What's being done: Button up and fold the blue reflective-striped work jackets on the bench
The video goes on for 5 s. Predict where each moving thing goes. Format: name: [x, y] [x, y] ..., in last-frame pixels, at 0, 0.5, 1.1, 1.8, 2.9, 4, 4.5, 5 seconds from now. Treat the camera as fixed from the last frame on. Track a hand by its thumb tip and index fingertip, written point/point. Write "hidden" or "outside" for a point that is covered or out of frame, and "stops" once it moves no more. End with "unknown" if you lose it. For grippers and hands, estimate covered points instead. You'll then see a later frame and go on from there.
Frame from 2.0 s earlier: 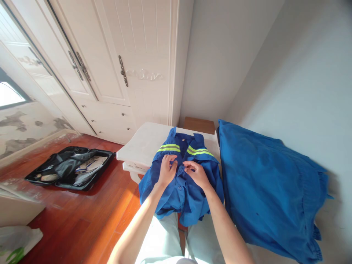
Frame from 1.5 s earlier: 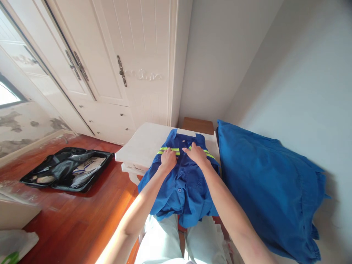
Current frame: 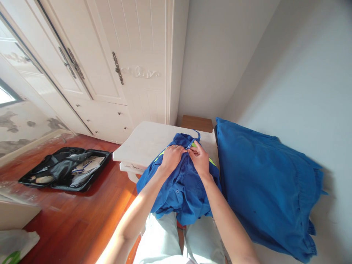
blue work jacket with reflective stripe: [181, 180] [181, 180] [182, 181] [182, 182] [180, 184] [183, 150] [170, 162] [171, 165]
left hand: [185, 150]/[184, 152] [187, 151]/[184, 153] [190, 154]/[187, 159] [182, 154]/[186, 157] [160, 166]/[158, 163] [149, 95]/[145, 94] [149, 166]/[148, 158] [161, 141]/[161, 136]
right hand: [189, 150]/[192, 140] [191, 152]/[190, 143] [190, 153]/[186, 142] [188, 155]/[186, 144] [206, 176]/[206, 171] unknown

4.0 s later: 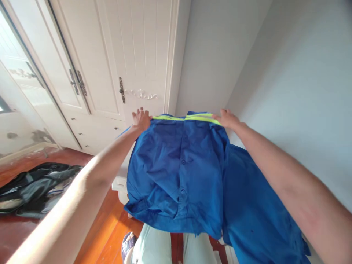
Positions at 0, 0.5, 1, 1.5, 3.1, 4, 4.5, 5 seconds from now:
blue work jacket with reflective stripe: [180, 167] [168, 179] [168, 183] [166, 182] [167, 177] [166, 177] [165, 179] [166, 180]
left hand: [152, 115]/[148, 114] [146, 184]/[145, 175] [160, 157]/[158, 152] [165, 143]/[161, 139] unknown

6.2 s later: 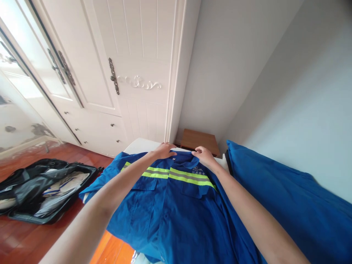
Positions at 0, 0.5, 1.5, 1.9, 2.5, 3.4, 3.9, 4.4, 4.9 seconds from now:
blue work jacket with reflective stripe: [167, 205] [167, 203] [164, 207] [163, 207] [163, 205] [167, 207] [165, 214] [179, 190] [181, 190]
left hand: [176, 154]/[177, 148] [177, 144]/[173, 148] [158, 157]/[157, 154] [158, 150]/[153, 152] [153, 158]/[154, 155] [116, 170]/[113, 160] [109, 175]/[101, 180] [111, 122]/[110, 129] [145, 178]/[150, 165]
right hand: [192, 154]/[196, 151] [192, 152]/[191, 154] [192, 160]/[189, 157] [193, 152]/[194, 155] [193, 162]/[190, 159] [233, 218]/[230, 191] [248, 213]/[249, 217] [310, 112]/[306, 115] [224, 200]/[215, 184]

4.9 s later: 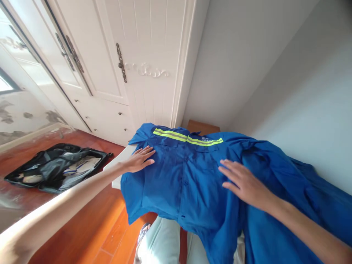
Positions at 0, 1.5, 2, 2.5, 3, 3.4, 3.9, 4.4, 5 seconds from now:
blue work jacket with reflective stripe: [185, 172] [182, 172] [176, 181] [175, 179] [177, 176] [177, 178] [176, 176] stops
left hand: [153, 161]/[157, 150] [159, 135]/[158, 129] [154, 144]/[154, 137] [167, 142]/[170, 141] [170, 133]/[170, 137] [174, 134]/[173, 130] [161, 135]/[167, 131] [175, 130]/[174, 128] [171, 121]/[168, 121]
right hand: [224, 181]/[217, 168] [195, 139]/[197, 135] [194, 153]/[196, 153] [184, 136]/[180, 130] [201, 132]/[200, 132] [203, 133]/[202, 133] [206, 132]/[199, 131] [209, 134]/[202, 132] [198, 131]/[200, 130]

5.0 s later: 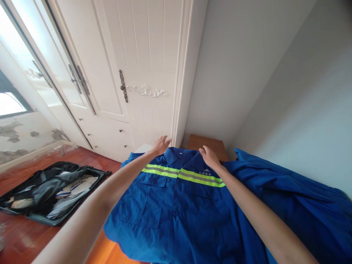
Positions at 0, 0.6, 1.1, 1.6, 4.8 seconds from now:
blue work jacket with reflective stripe: [175, 203] [175, 205] [173, 212] [170, 216] [173, 209]
left hand: [170, 139]/[167, 138] [174, 172]/[176, 158] [163, 179]/[168, 169] [142, 188]/[146, 176] unknown
right hand: [200, 149]/[202, 147] [182, 174]/[184, 159] [195, 198]/[194, 179] [193, 244]/[189, 214] [226, 209]/[217, 191]

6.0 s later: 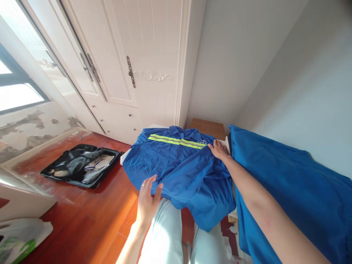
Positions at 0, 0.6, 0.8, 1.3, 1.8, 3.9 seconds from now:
blue work jacket with reflective stripe: [180, 167] [176, 167] [175, 166] [176, 166] [174, 164] [175, 173]
left hand: [161, 186]/[159, 175] [189, 172]/[189, 167] [199, 165]/[201, 158] [199, 165]/[201, 158] [199, 168]/[201, 158] [165, 164]/[173, 160]
right hand: [209, 143]/[214, 139] [207, 195]/[204, 178] [206, 187]/[203, 185] [209, 190]/[209, 193] [199, 221]/[192, 197] unknown

